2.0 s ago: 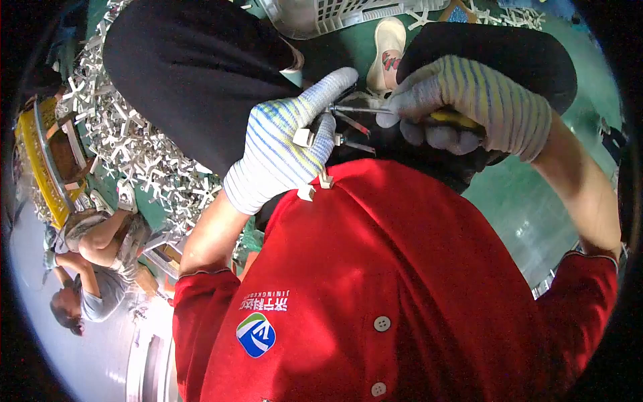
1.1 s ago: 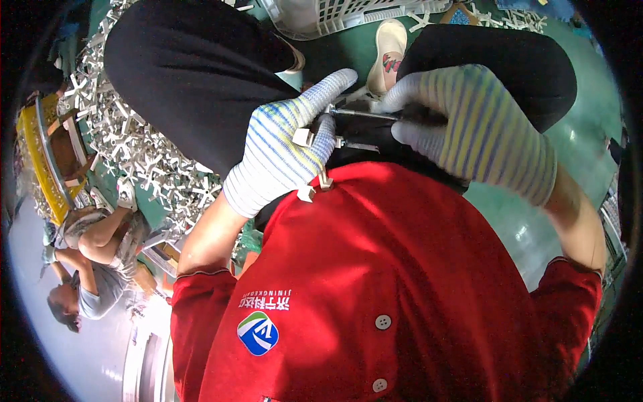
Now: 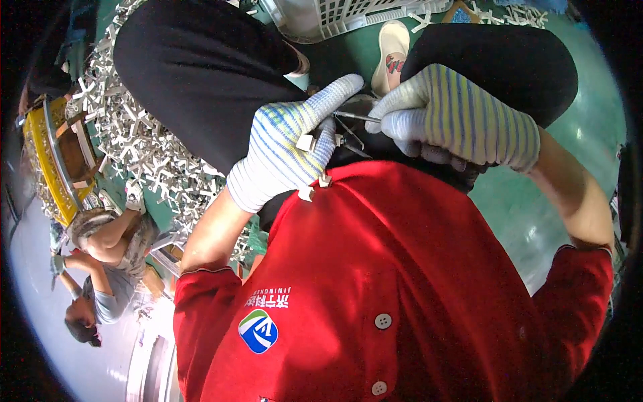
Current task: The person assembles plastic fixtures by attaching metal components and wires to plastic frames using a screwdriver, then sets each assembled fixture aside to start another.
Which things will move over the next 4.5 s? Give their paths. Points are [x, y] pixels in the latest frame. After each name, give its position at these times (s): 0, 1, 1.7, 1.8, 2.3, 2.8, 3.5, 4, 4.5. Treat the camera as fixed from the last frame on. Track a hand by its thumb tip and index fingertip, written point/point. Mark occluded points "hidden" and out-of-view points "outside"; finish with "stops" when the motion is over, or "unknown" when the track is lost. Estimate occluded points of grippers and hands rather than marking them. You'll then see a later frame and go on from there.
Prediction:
white star-shaped plastic frame with metal strips: [323, 148] [375, 96] [335, 74] [335, 73] [333, 110] [337, 132] [329, 138] [322, 135] [316, 140]
yellow and black screwdriver: [377, 121] [433, 68] [429, 42] [428, 38] [423, 13] [407, 41] [391, 51] [383, 53] [411, 84]
left hand: [323, 128]/[358, 78] [342, 100]/[357, 50] [343, 63]/[347, 49] [347, 62]/[349, 52] [351, 77]/[363, 53] [351, 100]/[365, 95] [348, 104]/[350, 79] [333, 100]/[338, 84] [328, 94]/[340, 83]
right hand: [403, 115]/[381, 109] [417, 87]/[405, 87] outside outside [380, 40]/[377, 30] [372, 66]/[366, 59] [355, 78]/[353, 66] [341, 83]/[349, 66] [394, 80]/[366, 62]

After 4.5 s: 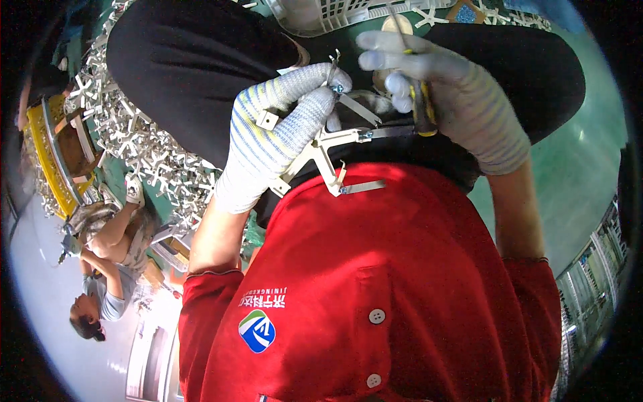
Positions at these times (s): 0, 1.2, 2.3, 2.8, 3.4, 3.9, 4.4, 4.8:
yellow and black screwdriver: [417, 85] [402, 105] [396, 104] [403, 105] [397, 103] [414, 104] [433, 105] [423, 90]
thin metal wire: [334, 63] [311, 58] [333, 69] [350, 86] hidden hidden hidden [359, 112]
left hand: [329, 95]/[342, 82] [312, 94]/[329, 77] [324, 103]/[337, 84] [334, 114]/[339, 88] [336, 114]/[343, 91] [331, 116]/[336, 97] [333, 112]/[336, 93] [339, 105]/[340, 87]
right hand: [399, 81]/[370, 60] [431, 139]/[417, 107] [443, 126]/[419, 98] [435, 117]/[412, 93] [431, 118]/[422, 92] [426, 126]/[416, 103] [410, 85]/[413, 113] [432, 100]/[413, 80]

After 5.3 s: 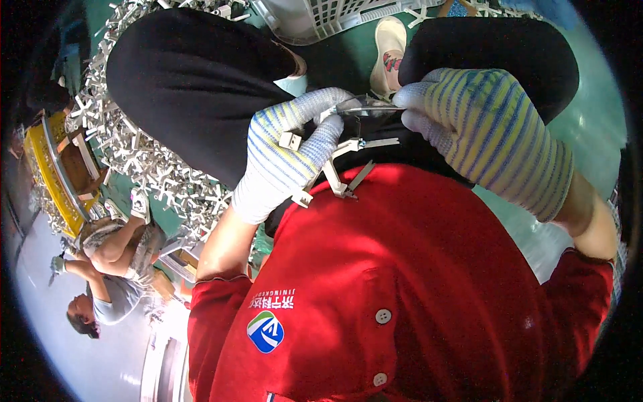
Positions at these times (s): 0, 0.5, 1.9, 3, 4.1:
yellow and black screwdriver: [394, 108] [397, 116] [411, 98] [389, 106] [405, 120]
thin metal wire: [350, 98] hidden [351, 115] hidden hidden
left hand: [335, 120]/[345, 103] [340, 123]/[352, 95] [334, 113]/[340, 96] [320, 119]/[346, 77] [327, 120]/[350, 79]
right hand: [420, 121]/[412, 101] [399, 112]/[419, 131] [424, 125]/[392, 89] [424, 133]/[399, 117] [417, 136]/[395, 122]

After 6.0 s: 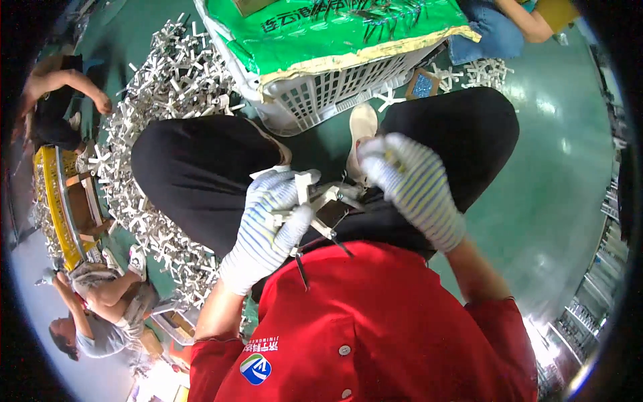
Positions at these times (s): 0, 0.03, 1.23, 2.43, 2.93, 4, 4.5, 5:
white star-shaped plastic frame with metal strips: [309, 209] [311, 206] [291, 177] [302, 224] [305, 229] [289, 235] [282, 234] [281, 234]
yellow and black screwdriver: [390, 156] [404, 140] [381, 1] [337, 151] [340, 159] [317, 168] [358, 195] [350, 195]
left hand: [309, 210]/[308, 177] [313, 212]/[312, 178] [300, 174]/[305, 153] [309, 200]/[312, 174] [311, 206]/[312, 181] [296, 206]/[301, 190] [284, 201]/[292, 185] [284, 203]/[292, 187]
right hand: [365, 169]/[363, 166] [379, 147]/[378, 142] [372, 14]/[373, 10] [327, 190]/[329, 178] [324, 196]/[326, 175] [314, 195]/[317, 181] [373, 206]/[355, 185] [366, 206]/[347, 186]

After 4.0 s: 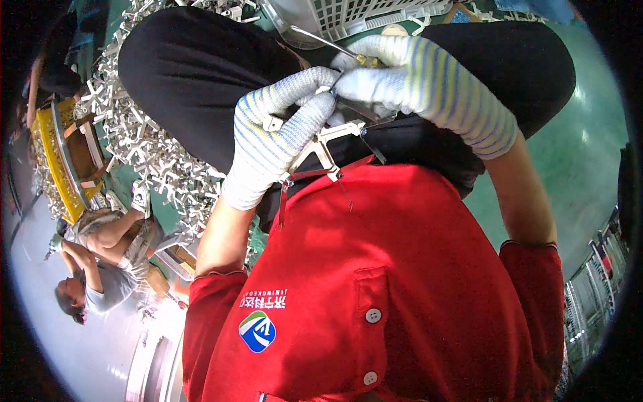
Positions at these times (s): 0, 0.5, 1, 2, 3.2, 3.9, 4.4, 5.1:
yellow and black screwdriver: [360, 58] [417, 94] [405, 93] [383, 94] [380, 96] [407, 92] [384, 95] [377, 97]
left hand: [327, 104]/[334, 86] [312, 96]/[323, 78] [313, 97]/[324, 81] [322, 100]/[332, 85] [336, 107]/[338, 88] [332, 103]/[333, 91] [329, 111]/[336, 95] [326, 106]/[335, 93]
right hand: [354, 89]/[356, 77] [435, 112]/[416, 80] [424, 111]/[404, 80] [440, 110]/[404, 81] [412, 111]/[401, 90] [408, 101]/[401, 78] [407, 99]/[399, 97] [402, 100]/[381, 84]

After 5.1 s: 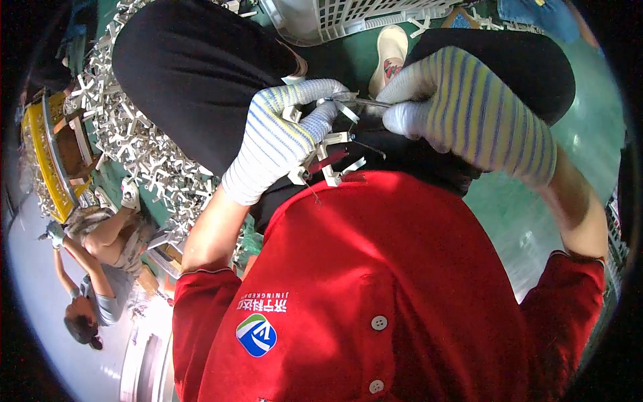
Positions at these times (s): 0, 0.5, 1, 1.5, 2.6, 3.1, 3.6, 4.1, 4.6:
yellow and black screwdriver: [384, 104] [413, 91] [385, 87] [377, 96] [380, 101] [351, 99] [403, 99] [412, 110] [410, 52]
thin metal wire: hidden [349, 76] [342, 71] [346, 115] hidden hidden hidden hidden [354, 82]
left hand: [330, 109]/[338, 96] [333, 104]/[340, 91] [324, 104]/[341, 74] [314, 115]/[336, 58] [302, 123]/[345, 69] [304, 123]/[343, 73] [307, 125]/[346, 78] [309, 126]/[352, 80] [331, 115]/[302, 12]
right hand: [409, 109]/[388, 90] [432, 104]/[405, 70] [405, 100]/[412, 100] [414, 115]/[397, 91] [397, 111]/[388, 100] [392, 105]/[381, 92] [379, 103]/[390, 120] [397, 111]/[381, 120] [396, 78]/[387, 69]

